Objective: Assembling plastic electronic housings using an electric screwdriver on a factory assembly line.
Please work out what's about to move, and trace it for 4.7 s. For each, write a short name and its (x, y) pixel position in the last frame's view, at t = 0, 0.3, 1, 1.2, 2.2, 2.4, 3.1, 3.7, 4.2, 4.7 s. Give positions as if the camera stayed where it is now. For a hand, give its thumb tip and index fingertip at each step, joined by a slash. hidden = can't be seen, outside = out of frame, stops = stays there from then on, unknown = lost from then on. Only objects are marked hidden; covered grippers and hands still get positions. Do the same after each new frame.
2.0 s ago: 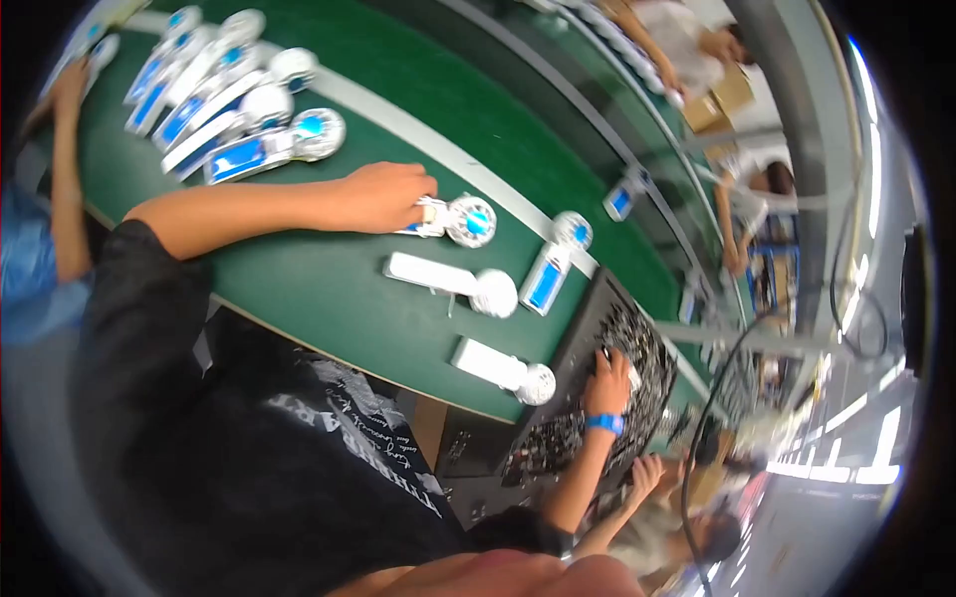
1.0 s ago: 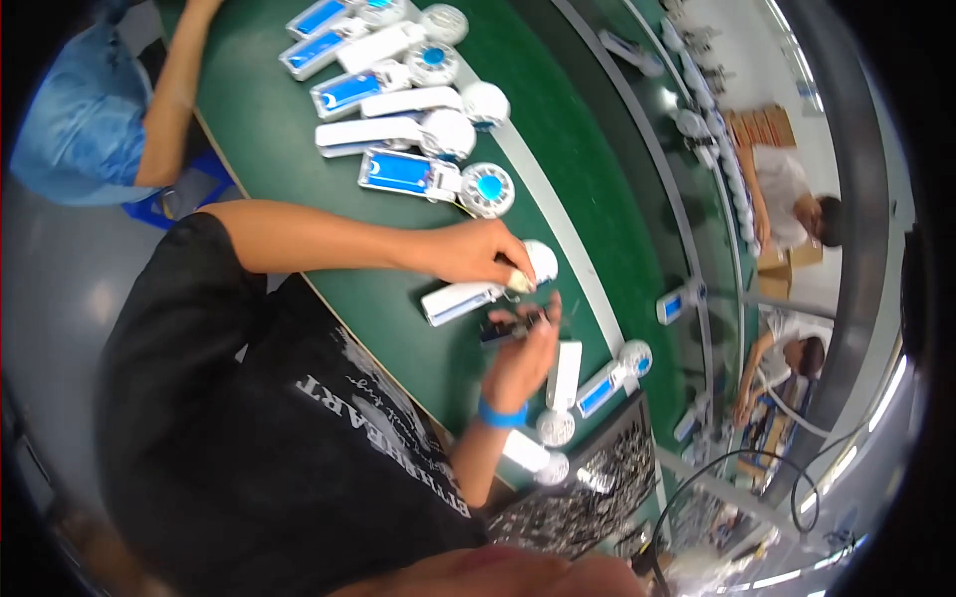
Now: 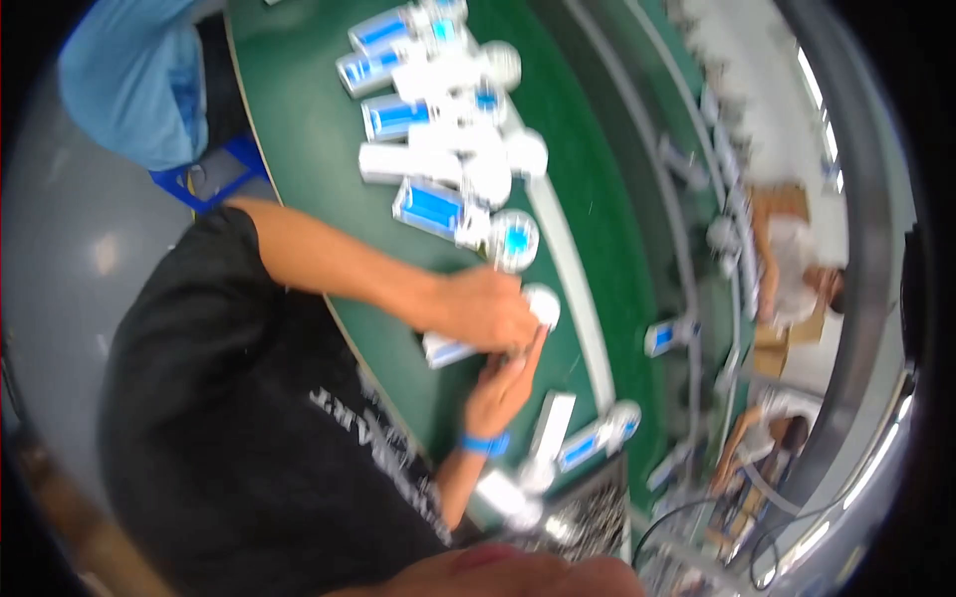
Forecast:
white handheld fan with blue battery: (487, 328) (486, 345) (685, 126) (721, 175) hidden hidden hidden hidden hidden hidden
white handheld fan with blue battery: (671, 334) (671, 334) (671, 334) (671, 334) (538, 349) (530, 349) (516, 338) (514, 337) (518, 383) (675, 194)
small black circuit board: hidden hidden hidden hidden (584, 506) (574, 491) (523, 364) (531, 359) (501, 368) (650, 193)
left hand: (508, 343)/(504, 338) (517, 355)/(527, 342) (675, 102)/(670, 103) (668, 225)/(669, 204) (529, 328)/(539, 317) (535, 337)/(543, 335) (525, 349)/(532, 346) (522, 343)/(517, 339) (523, 375)/(533, 365) (675, 153)/(662, 149)
right hand: (524, 355)/(543, 327) (522, 361)/(536, 331) (454, 512)/(481, 501) (472, 517)/(497, 505) (568, 506)/(594, 505) (580, 497)/(602, 479) (530, 366)/(556, 347) (525, 366)/(550, 344) (496, 385)/(514, 357) (501, 533)/(527, 530)

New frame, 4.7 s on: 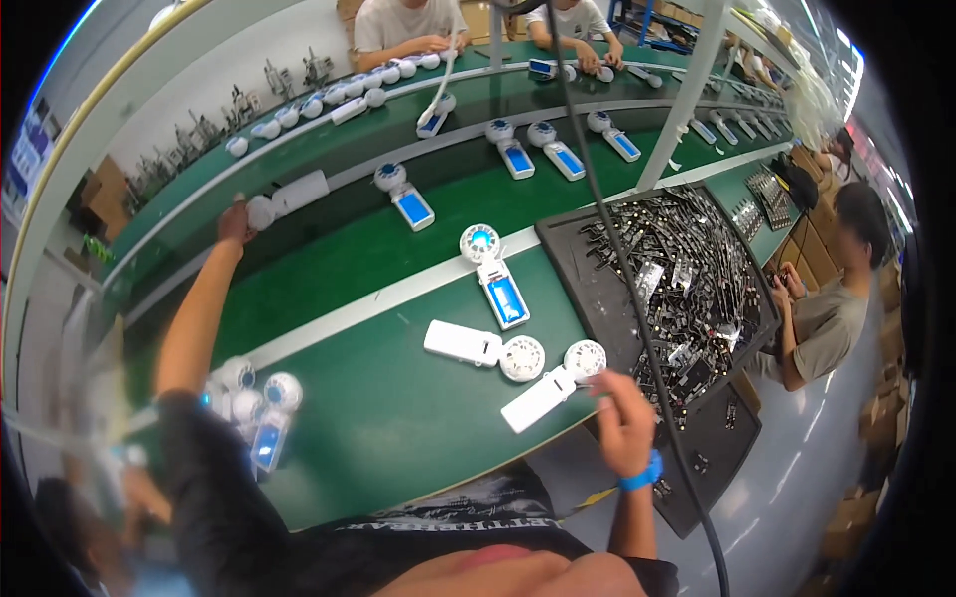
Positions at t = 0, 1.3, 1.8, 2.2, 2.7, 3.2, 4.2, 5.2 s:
white handheld fan with blue battery: (403, 196) (349, 397) (311, 395) (300, 394) (292, 394) (321, 369) (289, 201) (289, 201)
white handheld fan with blue battery: (509, 149) (509, 149) (509, 149) (509, 149) (509, 149) (509, 149) (346, 217) (397, 358)
small black circuit board: hidden (383, 368) (345, 375) (332, 380) (329, 388) (354, 402) (270, 205) (270, 205)
small black circuit board: hidden hidden hidden hidden hidden hidden (617, 268) (393, 348)
left hand: (254, 203)/(256, 212) (362, 370)/(363, 359) (357, 380)/(356, 373) (359, 388)/(356, 381) (359, 398)/(355, 393) (358, 410)/(345, 404) (352, 211)/(336, 205) (376, 367)/(385, 353)
right hand: (602, 402)/(599, 371) (393, 373)/(390, 334) (365, 396)/(358, 347) (364, 400)/(356, 356) (372, 397)/(355, 367) (365, 412)/(348, 381) (638, 298)/(615, 276) (401, 338)/(389, 336)

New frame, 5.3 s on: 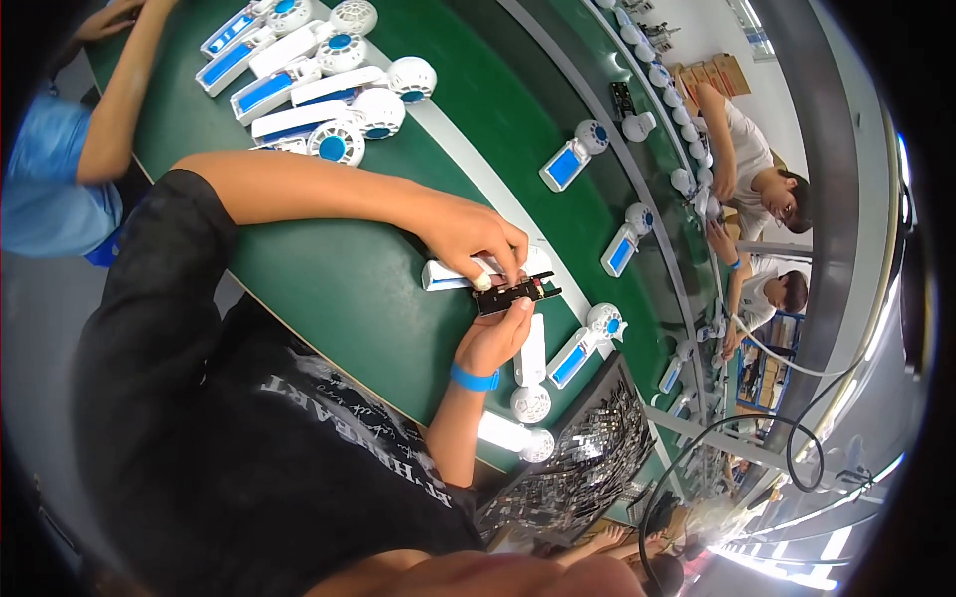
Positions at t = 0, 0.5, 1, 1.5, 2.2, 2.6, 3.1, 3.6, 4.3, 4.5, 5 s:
white handheld fan with blue battery: (478, 270) (489, 274) (460, 284) (454, 280) (450, 281) (446, 275) (523, 333) (717, 170) (717, 170) (717, 170) hidden
white handheld fan with blue battery: (574, 155) (574, 155) (574, 155) (574, 155) (574, 155) (574, 155) (574, 155) (574, 155) (613, 240) (616, 367) (538, 342)
white handheld fan with blue battery: (627, 239) (627, 239) (627, 239) (627, 239) (627, 239) (627, 239) (627, 239) (627, 239) (615, 240) (586, 327) (544, 319)
small black circuit board: (515, 293) (507, 305) (492, 286) (494, 291) (486, 296) (487, 285) (464, 297) hidden hidden hidden hidden
small black circuit board: hidden hidden hidden hidden hidden hidden hidden hidden (562, 462) (530, 431) (478, 325)
left hand: (484, 282)/(505, 286) (504, 272)/(512, 268) (488, 280)/(489, 273) (490, 285)/(490, 282) (478, 278)/(484, 276) (475, 274)/(478, 270) (486, 271)/(492, 252) outside (552, 192)/(552, 147) (530, 278)/(553, 214) (463, 269)/(473, 246)
right hand: (530, 296)/(517, 272) (524, 305)/(522, 280) (486, 293)/(516, 264) (494, 295)/(522, 268) (488, 297)/(513, 269) (482, 293)/(509, 264) (464, 338)/(489, 307) (520, 474)/(547, 464) (552, 466)/(583, 461) (513, 436)/(551, 420) (484, 329)/(499, 297)

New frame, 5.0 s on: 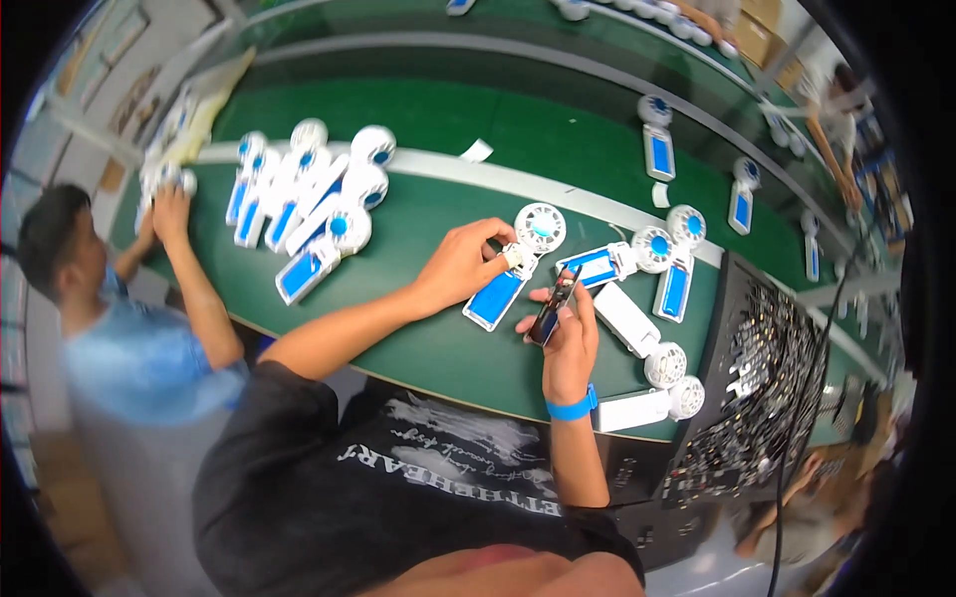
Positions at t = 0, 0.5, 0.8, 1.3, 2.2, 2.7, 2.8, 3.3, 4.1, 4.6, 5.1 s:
white handheld fan with blue battery: (514, 269) (376, 241) (389, 240) (398, 251) (430, 273) (485, 287) (486, 230) (464, 17) stops
white handheld fan with blue battery: (657, 137) (657, 137) (657, 137) (657, 137) (657, 137) (657, 137) (657, 137) (471, 94) (527, 256) (540, 275) (517, 288)
small black circuit board: (554, 306) (528, 270) (515, 269) (516, 269) (511, 285) (493, 291) (501, 252) hidden hidden hidden hidden
small black circuit board: hidden hidden hidden hidden hidden hidden hidden (753, 327) (570, 293) (533, 236) (525, 253)
left hand: (512, 264)/(512, 240) (496, 258)/(500, 248) (494, 265)/(500, 254) (489, 263)/(492, 258) (492, 279)/(492, 272) (494, 258)/(498, 241) (483, 197)/(482, 181) (483, 84)/(464, 84) (488, 232)/(491, 220) (481, 242)/(484, 233) (477, 254)/(486, 244)
right hand: (558, 306)/(561, 270) (519, 271)/(537, 238) (510, 286)/(524, 244) (514, 292)/(526, 247) (511, 307)/(510, 263) (535, 359)/(540, 307) (647, 370)/(653, 328) (749, 352)/(748, 317) (577, 282)/(578, 261) (525, 240)/(539, 203) (524, 257)/(532, 222)

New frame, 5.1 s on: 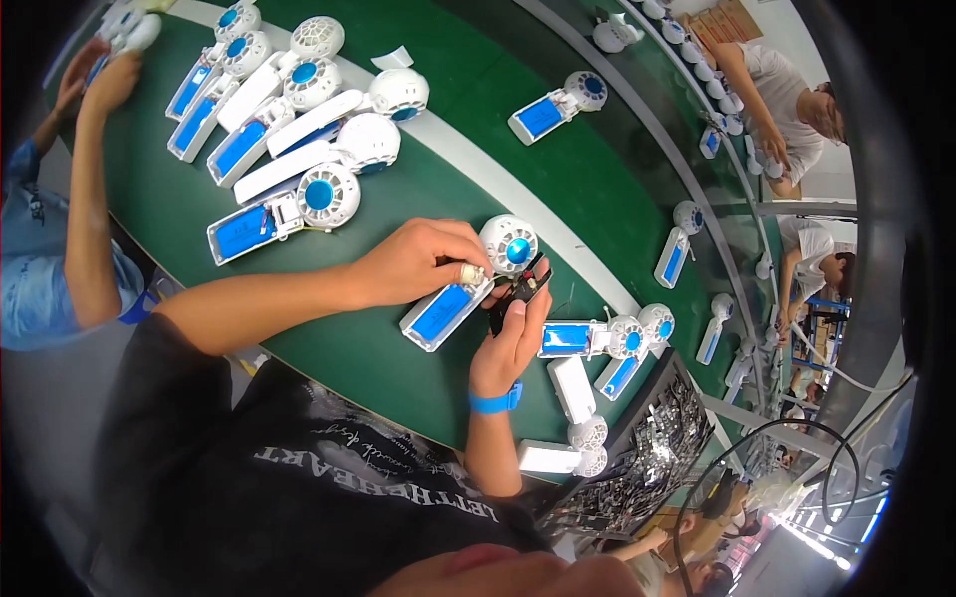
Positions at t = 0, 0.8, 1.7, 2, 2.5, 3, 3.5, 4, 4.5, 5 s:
white handheld fan with blue battery: (469, 287) (445, 282) (450, 282) (450, 280) (459, 269) outside (581, 5) stops
white handheld fan with blue battery: (556, 107) (556, 107) (556, 107) (556, 107) (556, 107) (556, 107) outside (558, 250) (471, 266) (471, 232)
small black circuit board: (518, 293) (493, 283) (489, 284) (483, 285) (485, 290) outside hidden hidden hidden hidden
small black circuit board: hidden hidden hidden hidden hidden hidden hidden (655, 420) (591, 407) (513, 257)
left hand: (469, 274)/(484, 269) (459, 277)/(462, 271) (461, 276)/(461, 273) (459, 276)/(455, 272) (504, 240)/(503, 225) outside outside (544, 226)/(533, 180) (481, 246)/(484, 232) (484, 216)/(490, 206)
right hand: (517, 299)/(537, 262) (490, 300)/(503, 256) (485, 297)/(492, 259) (482, 295)/(492, 255) (494, 284)/(491, 248) (527, 276)/(554, 246) (498, 301)/(525, 265) (634, 434)/(652, 414) (591, 410)/(617, 373) (512, 261)/(533, 231)

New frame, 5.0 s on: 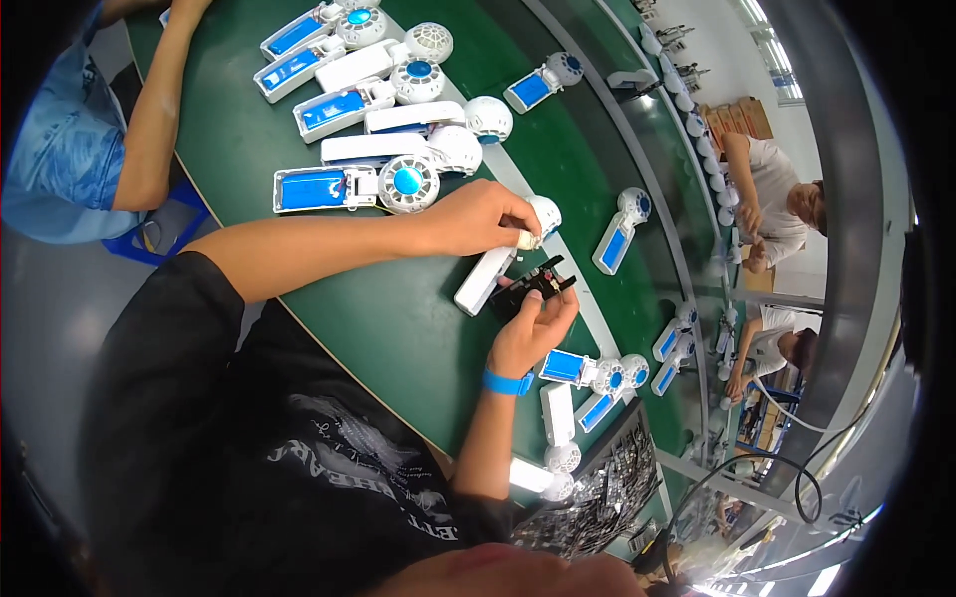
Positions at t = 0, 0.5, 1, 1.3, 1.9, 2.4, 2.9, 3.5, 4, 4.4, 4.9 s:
white handheld fan with blue battery: (503, 257) (500, 269) (492, 269) (490, 269) (547, 286) outside outside outside hidden hidden hidden
white handheld fan with blue battery: (542, 82) (542, 82) (542, 82) (542, 82) (542, 82) (542, 82) outside (476, 295) (465, 314) (502, 313) (479, 313)
small black circuit board: hidden hidden hidden hidden hidden hidden hidden (603, 485) (532, 403) (545, 301) (513, 314)
left hand: (523, 244)/(529, 237) (514, 270)/(519, 264) (503, 265)/(503, 266) (500, 267)/(500, 266) (529, 259)/(539, 243) outside (522, 6)/outside (498, 287)/(502, 284) (508, 298)/(513, 295) (504, 289)/(515, 287) (506, 301)/(510, 294)
right hand: (534, 289)/(557, 268) (512, 294)/(545, 261) (507, 297)/(537, 263) (504, 299)/(530, 261) (542, 301)/(575, 283) (521, 285)/(558, 268) (516, 289)/(548, 268) (590, 491)/(601, 479) (540, 400)/(569, 375) (528, 303)/(567, 283) (505, 324)/(532, 291)

